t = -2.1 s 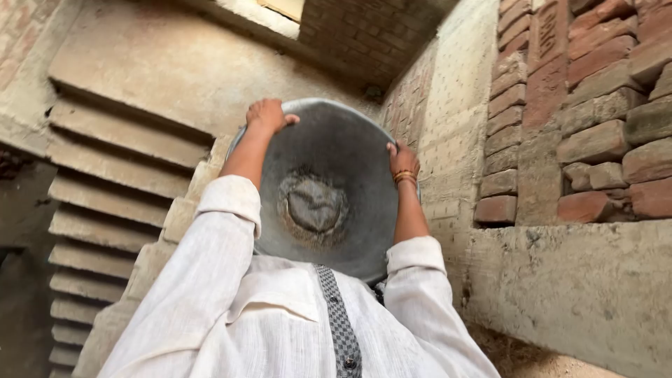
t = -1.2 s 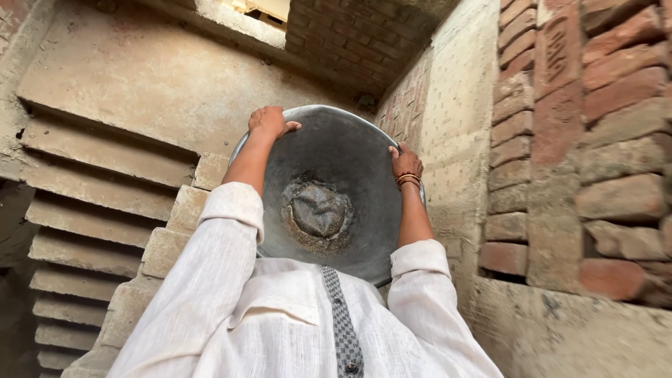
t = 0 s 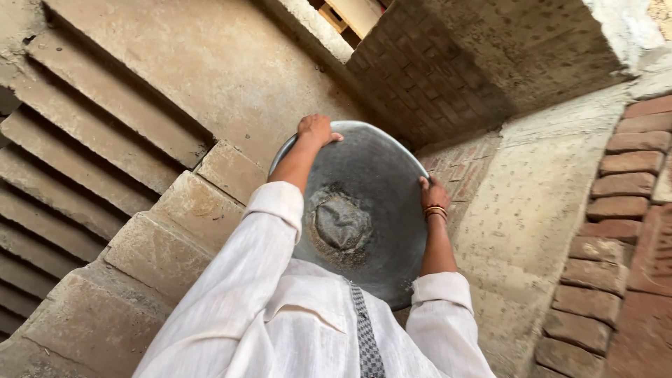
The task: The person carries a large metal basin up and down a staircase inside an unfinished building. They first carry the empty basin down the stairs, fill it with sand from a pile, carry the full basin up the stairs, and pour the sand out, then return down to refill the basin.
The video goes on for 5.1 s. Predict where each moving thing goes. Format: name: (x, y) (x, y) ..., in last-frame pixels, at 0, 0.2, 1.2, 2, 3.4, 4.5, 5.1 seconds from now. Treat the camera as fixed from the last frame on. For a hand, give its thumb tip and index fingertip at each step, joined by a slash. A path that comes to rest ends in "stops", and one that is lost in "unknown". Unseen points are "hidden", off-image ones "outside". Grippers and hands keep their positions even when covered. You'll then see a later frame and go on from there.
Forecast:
large grey metal basin: (350, 213) (349, 203) (356, 167) (336, 87) outside outside outside
left hand: (343, 139)/(322, 126) (347, 129)/(326, 117) (352, 103)/(332, 95) (313, 28)/(293, 25) outside outside outside
right hand: (421, 176)/(429, 174) (421, 169)/(429, 166) (416, 137)/(423, 135) (381, 38)/(387, 36) outside outside outside

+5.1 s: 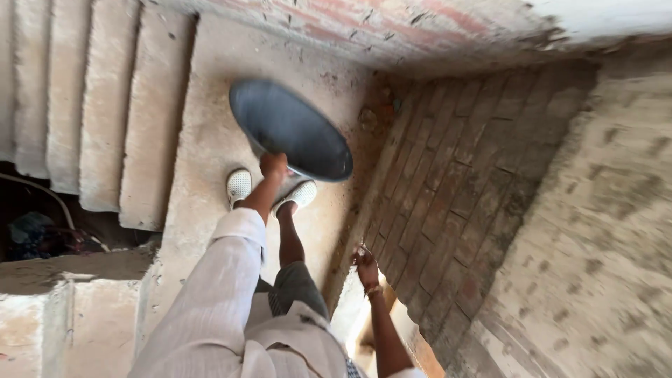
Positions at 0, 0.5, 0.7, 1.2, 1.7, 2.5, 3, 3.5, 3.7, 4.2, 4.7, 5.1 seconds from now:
large grey metal basin: (291, 130) (294, 114) (288, 116) (285, 105) (268, 203) (223, 170) (99, 285) outside outside outside outside outside
left hand: (283, 155)/(276, 154) (261, 146)/(257, 146) (252, 144)/(246, 143) (271, 132)/(272, 134) (176, 212)/(185, 218) (108, 215)/(110, 206) (45, 371)/(67, 359) outside outside outside outside outside
right hand: (355, 250)/(354, 252) (329, 273)/(330, 272) (318, 257)/(319, 257) (329, 248)/(330, 246) (356, 123)/(371, 100) (168, 16)/outside outside outside outside outside outside outside

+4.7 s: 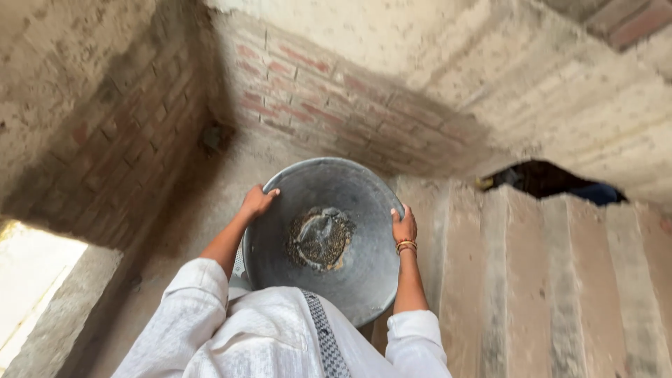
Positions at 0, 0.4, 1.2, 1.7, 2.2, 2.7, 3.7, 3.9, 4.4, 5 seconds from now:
large grey metal basin: (323, 239) (319, 183) (256, 91) (228, 95) (216, 137) (197, 141) (168, 163) (169, 198) (126, 277) outside
left hand: (279, 187)/(265, 187) (271, 140)/(258, 144) (185, 78)/(164, 90) (160, 107)/(156, 126) (135, 167)/(135, 186) (109, 180)/(98, 198) (90, 223)/(67, 250) (108, 272)/(99, 293) outside outside
right hand: (394, 207)/(405, 201) (385, 147)/(397, 141) (294, 26)/(299, 14) (233, 18)/(230, 6) (190, 52)/(176, 39) (169, 49)/(154, 33) (87, 71)/(89, 64) (66, 123)/(66, 115) outside outside

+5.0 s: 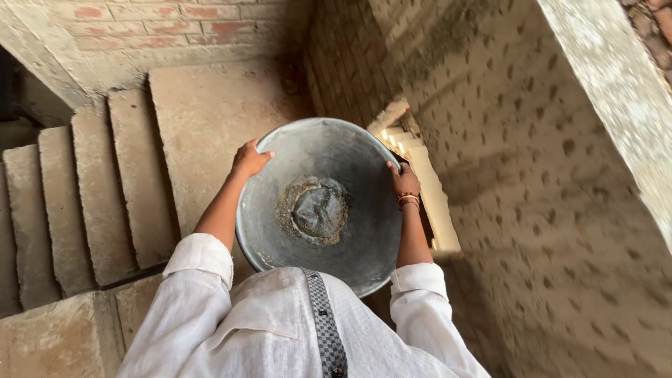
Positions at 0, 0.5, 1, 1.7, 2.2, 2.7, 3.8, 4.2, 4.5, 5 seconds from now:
large grey metal basin: (320, 207) (304, 148) (313, 110) (276, 57) (225, 13) (164, 9) (22, 28) outside outside (45, 125)
left hand: (273, 153)/(260, 142) (251, 98)/(234, 90) (266, 58)/(251, 49) (226, 7)/outside outside outside outside outside outside (61, 197)/(76, 224)
right hand: (388, 160)/(399, 165) (359, 94)/(367, 101) (373, 66)/(382, 74) (335, 3)/(350, 14) outside outside outside outside outside outside

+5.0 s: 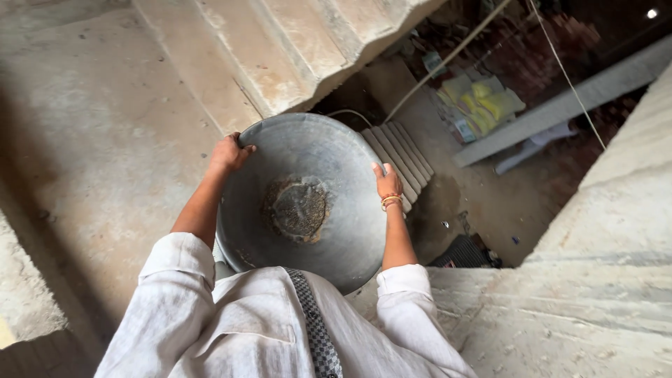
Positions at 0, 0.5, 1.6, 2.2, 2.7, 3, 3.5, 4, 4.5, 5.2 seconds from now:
large grey metal basin: (302, 205) (274, 174) (135, 99) (134, 65) (143, 46) (121, 14) outside outside outside outside
left hand: (254, 148)/(240, 136) (215, 116)/(201, 106) (32, 65)/(14, 63) (32, 22)/(14, 22) outside outside outside outside outside outside
right hand: (373, 163)/(385, 163) (344, 124)/(359, 124) (169, 11)/(190, 14) outside outside outside outside outside outside outside

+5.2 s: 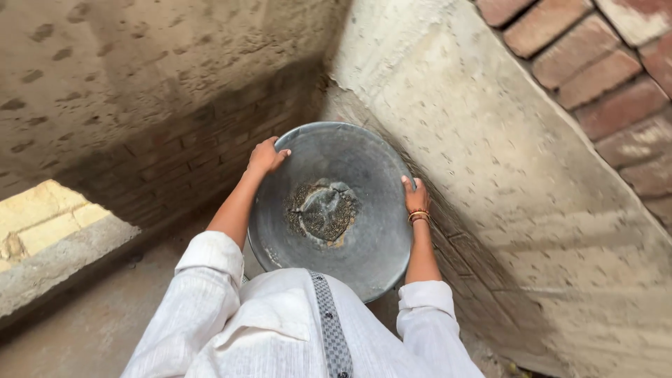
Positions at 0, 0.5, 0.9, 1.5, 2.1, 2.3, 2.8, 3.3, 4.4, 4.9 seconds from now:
large grey metal basin: (331, 211) (306, 170) (269, 163) (199, 219) (105, 246) (69, 270) outside outside outside outside
left hand: (290, 151)/(276, 136) (241, 126)/(221, 117) (188, 138)/(163, 133) (87, 241)/(54, 252) outside outside outside outside outside outside
right hand: (403, 175)/(416, 176) (365, 109)/(377, 108) (309, 90)/(319, 88) (200, 123)/(210, 115) (79, 134)/(99, 121) (13, 154)/(41, 137) outside outside outside outside

